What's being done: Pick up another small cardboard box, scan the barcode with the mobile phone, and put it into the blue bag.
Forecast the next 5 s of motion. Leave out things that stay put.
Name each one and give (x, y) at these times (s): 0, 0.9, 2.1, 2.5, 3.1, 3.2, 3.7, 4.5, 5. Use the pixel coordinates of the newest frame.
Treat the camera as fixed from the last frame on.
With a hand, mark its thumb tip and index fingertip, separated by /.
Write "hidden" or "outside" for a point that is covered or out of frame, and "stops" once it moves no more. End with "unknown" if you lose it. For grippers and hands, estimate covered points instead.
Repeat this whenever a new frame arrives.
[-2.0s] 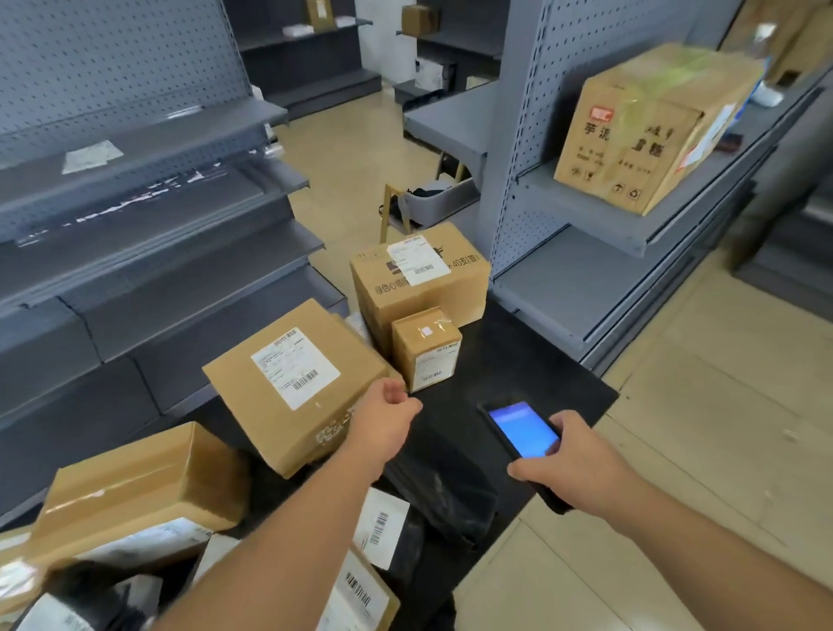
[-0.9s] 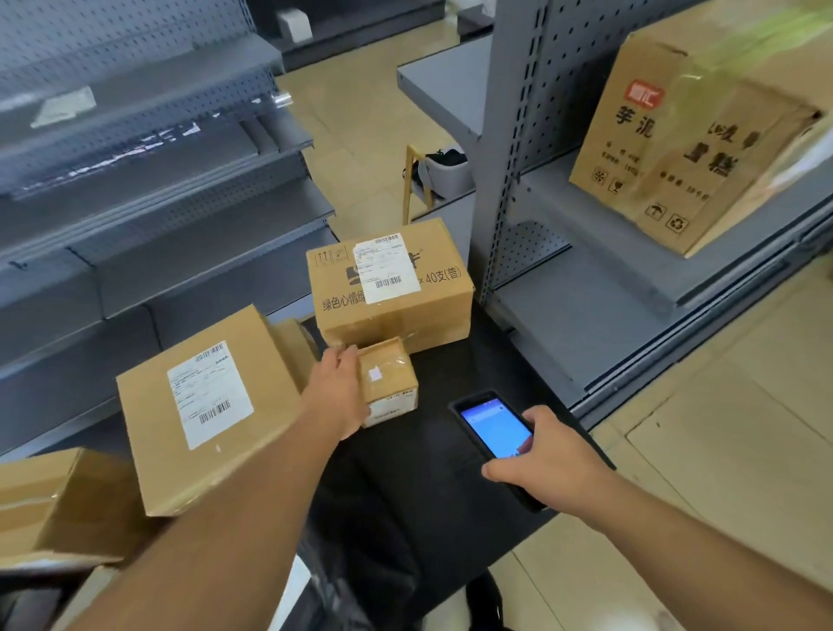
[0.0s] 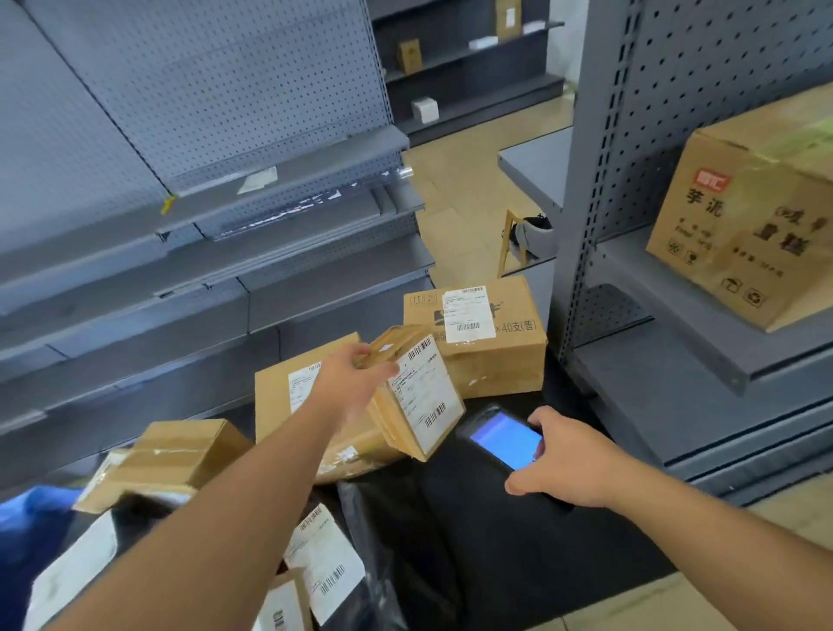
black mobile phone: (509, 442) (475, 411) (500, 442) (481, 427) (258, 501) (198, 536) outside outside outside
small cardboard box: (414, 393) (388, 364) (388, 380) (376, 395) (165, 528) (101, 578) outside outside outside
left hand: (395, 360)/(374, 345) (366, 324)/(351, 314) (364, 341)/(347, 332) (348, 358)/(331, 354) (116, 515)/(119, 512) (47, 571)/(58, 565) outside outside outside
right hand: (506, 490)/(524, 427) (479, 459)/(494, 406) (509, 498)/(520, 424) (484, 481)/(503, 422) (249, 571)/(282, 492) (181, 610)/(225, 525) outside outside outside

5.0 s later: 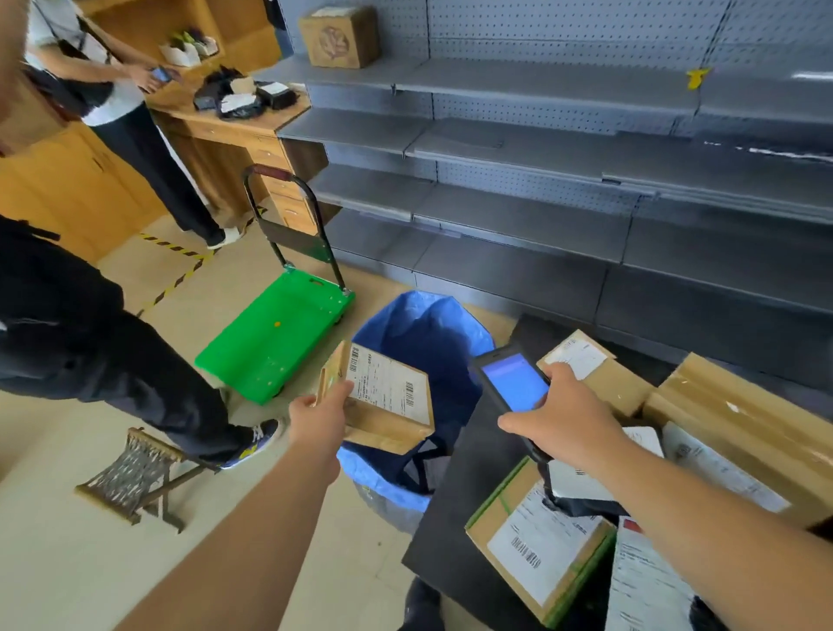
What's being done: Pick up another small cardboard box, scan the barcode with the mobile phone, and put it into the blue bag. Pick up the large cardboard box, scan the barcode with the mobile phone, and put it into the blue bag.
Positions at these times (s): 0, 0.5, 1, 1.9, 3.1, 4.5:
black mobile phone: (515, 384) (481, 370) (480, 359) (580, 402) outside hidden
small cardboard box: (377, 398) (373, 380) (399, 392) hidden hidden hidden
left hand: (348, 376)/(323, 395) (357, 357)/(343, 377) (373, 359)/(367, 364) (490, 353)/(495, 353) outside outside
right hand: (502, 423)/(536, 388) (459, 399)/(494, 374) (457, 386)/(496, 360) (544, 428)/(607, 407) unknown

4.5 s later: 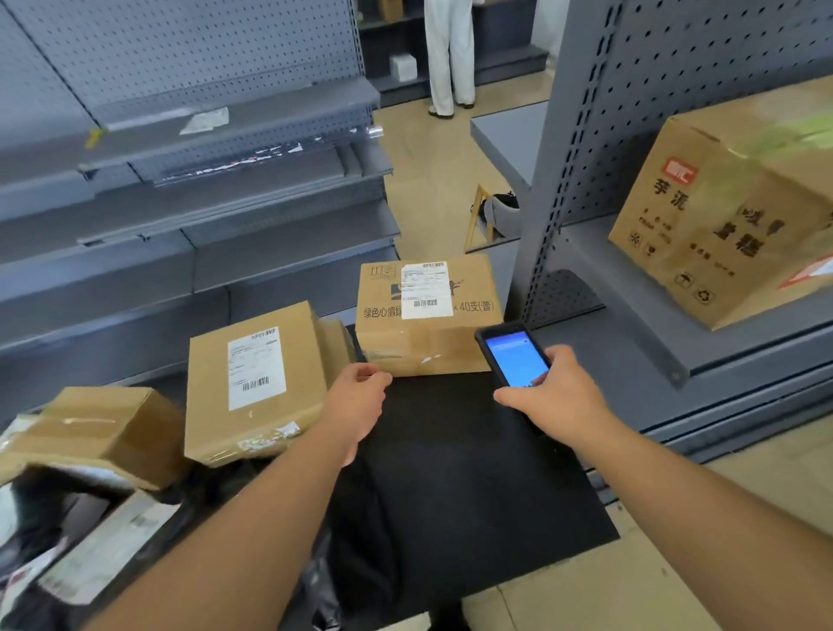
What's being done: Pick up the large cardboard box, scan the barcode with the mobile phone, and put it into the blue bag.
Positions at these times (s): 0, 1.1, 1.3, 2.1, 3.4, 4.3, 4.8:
black mobile phone: (517, 360) (486, 311) (498, 325) (559, 436) (526, 443) (513, 465) (515, 464)
large printed cardboard box: (428, 312) (429, 322) (436, 337) (459, 424) (477, 445) (488, 443) (487, 442)
left hand: (383, 373)/(381, 370) (376, 337)/(359, 332) (382, 353)/(366, 349) (413, 486)/(391, 476) (378, 452)/(363, 445) (368, 462)/(352, 451) (366, 460)/(351, 449)
right hand: (494, 396)/(536, 359) (465, 326)/(493, 317) (477, 344)/(505, 336) (539, 469)/(567, 447) (519, 477)/(552, 450) (494, 483)/(540, 473) (496, 486)/(541, 471)

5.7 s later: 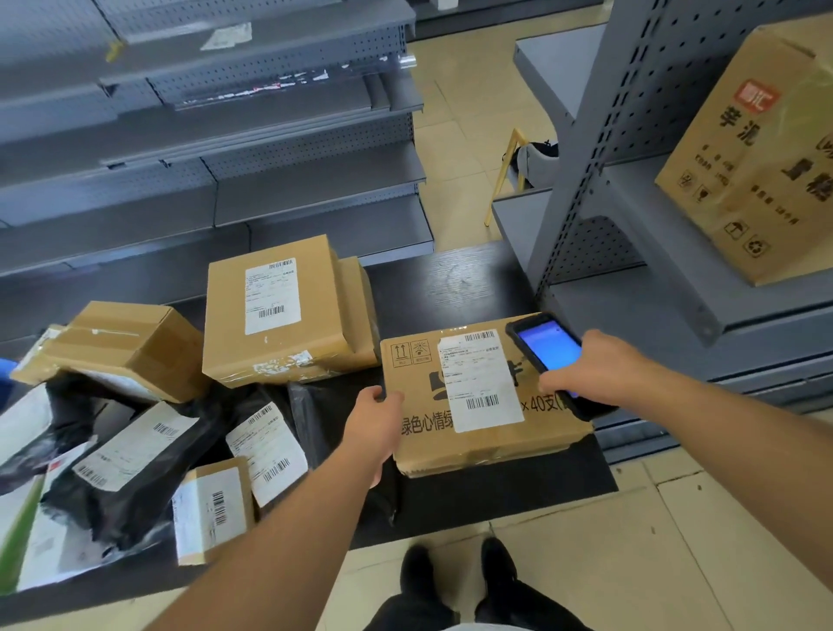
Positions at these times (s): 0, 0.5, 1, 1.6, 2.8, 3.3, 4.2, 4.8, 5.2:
black mobile phone: (553, 351) (572, 341) (591, 313) (451, 279) outside outside outside outside outside
large printed cardboard box: (482, 393) (481, 392) (464, 373) (332, 388) outside outside outside outside outside
left hand: (395, 394)/(379, 387) (383, 377)/(409, 384) (342, 358)/(379, 368) (90, 436)/(185, 427) outside outside outside outside outside
right hand: (540, 393)/(571, 365) (549, 363)/(562, 355) (569, 331)/(567, 330) (438, 291)/(420, 302) outside outside outside outside outside

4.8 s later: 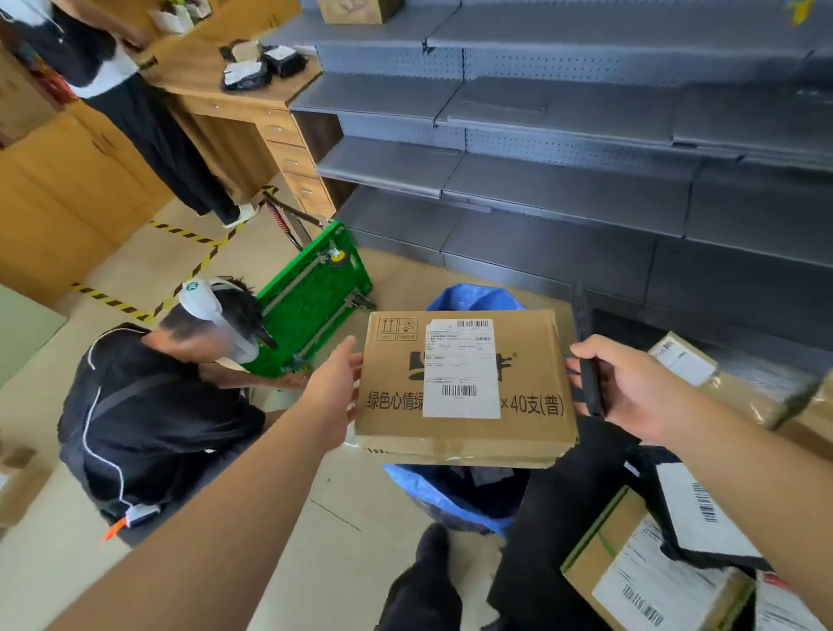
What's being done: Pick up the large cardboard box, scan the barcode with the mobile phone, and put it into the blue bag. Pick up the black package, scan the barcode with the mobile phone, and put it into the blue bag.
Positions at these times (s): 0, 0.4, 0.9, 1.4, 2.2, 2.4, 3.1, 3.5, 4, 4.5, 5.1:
black mobile phone: (586, 350) (555, 342) (548, 341) (543, 356) (598, 412) (644, 455) outside outside hidden hidden hidden
large printed cardboard box: (463, 385) (465, 374) (473, 360) (445, 424) (445, 424) (445, 424) hidden hidden hidden hidden hidden
left hand: (353, 339)/(378, 359) (382, 317)/(401, 335) (408, 308)/(422, 322) (410, 322)/(413, 332) (488, 338)/(487, 341) (538, 362)/(535, 364) outside outside outside outside outside
right hand: (567, 349)/(557, 352) (528, 341)/(541, 355) (534, 342)/(531, 345) (517, 358)/(529, 365) (554, 412)/(594, 414) (597, 461)/(639, 457) outside outside unknown

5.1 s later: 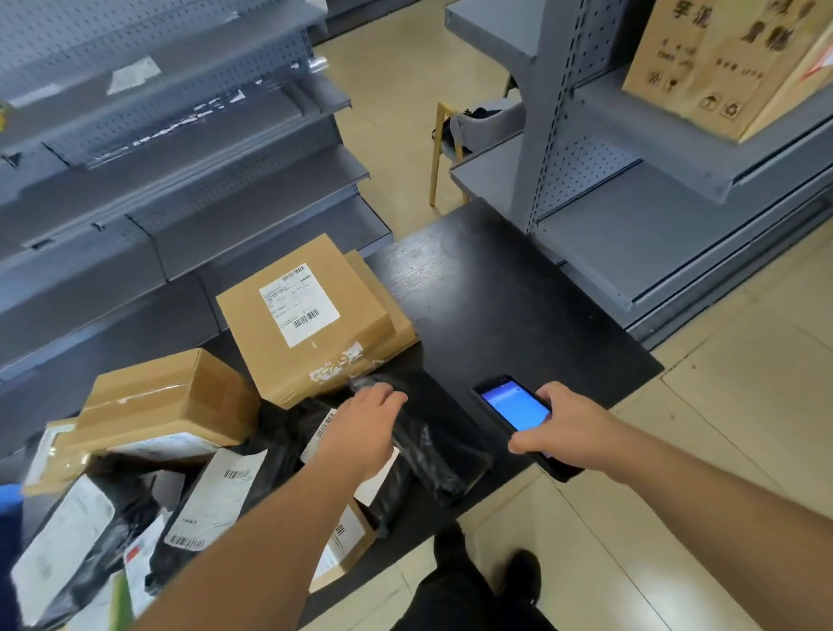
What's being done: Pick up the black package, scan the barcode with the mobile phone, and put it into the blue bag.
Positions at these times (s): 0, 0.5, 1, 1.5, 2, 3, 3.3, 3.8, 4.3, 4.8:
black mobile phone: (518, 409) (510, 384) (511, 361) (533, 315) (510, 319) (493, 371) (495, 375) (483, 369) (374, 418) (98, 601)
long black plastic package: (429, 442) (430, 434) (446, 420) (426, 332) (386, 327) (370, 337) (371, 342) (357, 364) (274, 459) outside
left hand: (387, 430)/(404, 385) (402, 409)/(432, 385) (408, 424)/(430, 388) (418, 353)/(403, 346) (388, 346)/(378, 349) (384, 365)/(367, 358) (383, 366)/(364, 361) (372, 386)/(352, 386) (285, 496)/(282, 493) outside
right hand: (510, 451)/(532, 409) (495, 415)/(525, 386) (496, 392)/(525, 364) (518, 343)/(548, 316) (502, 355)/(527, 323) (494, 399)/(514, 372) (501, 405)/(517, 378) (489, 405)/(498, 369) (375, 461)/(392, 402) outside/(140, 582)

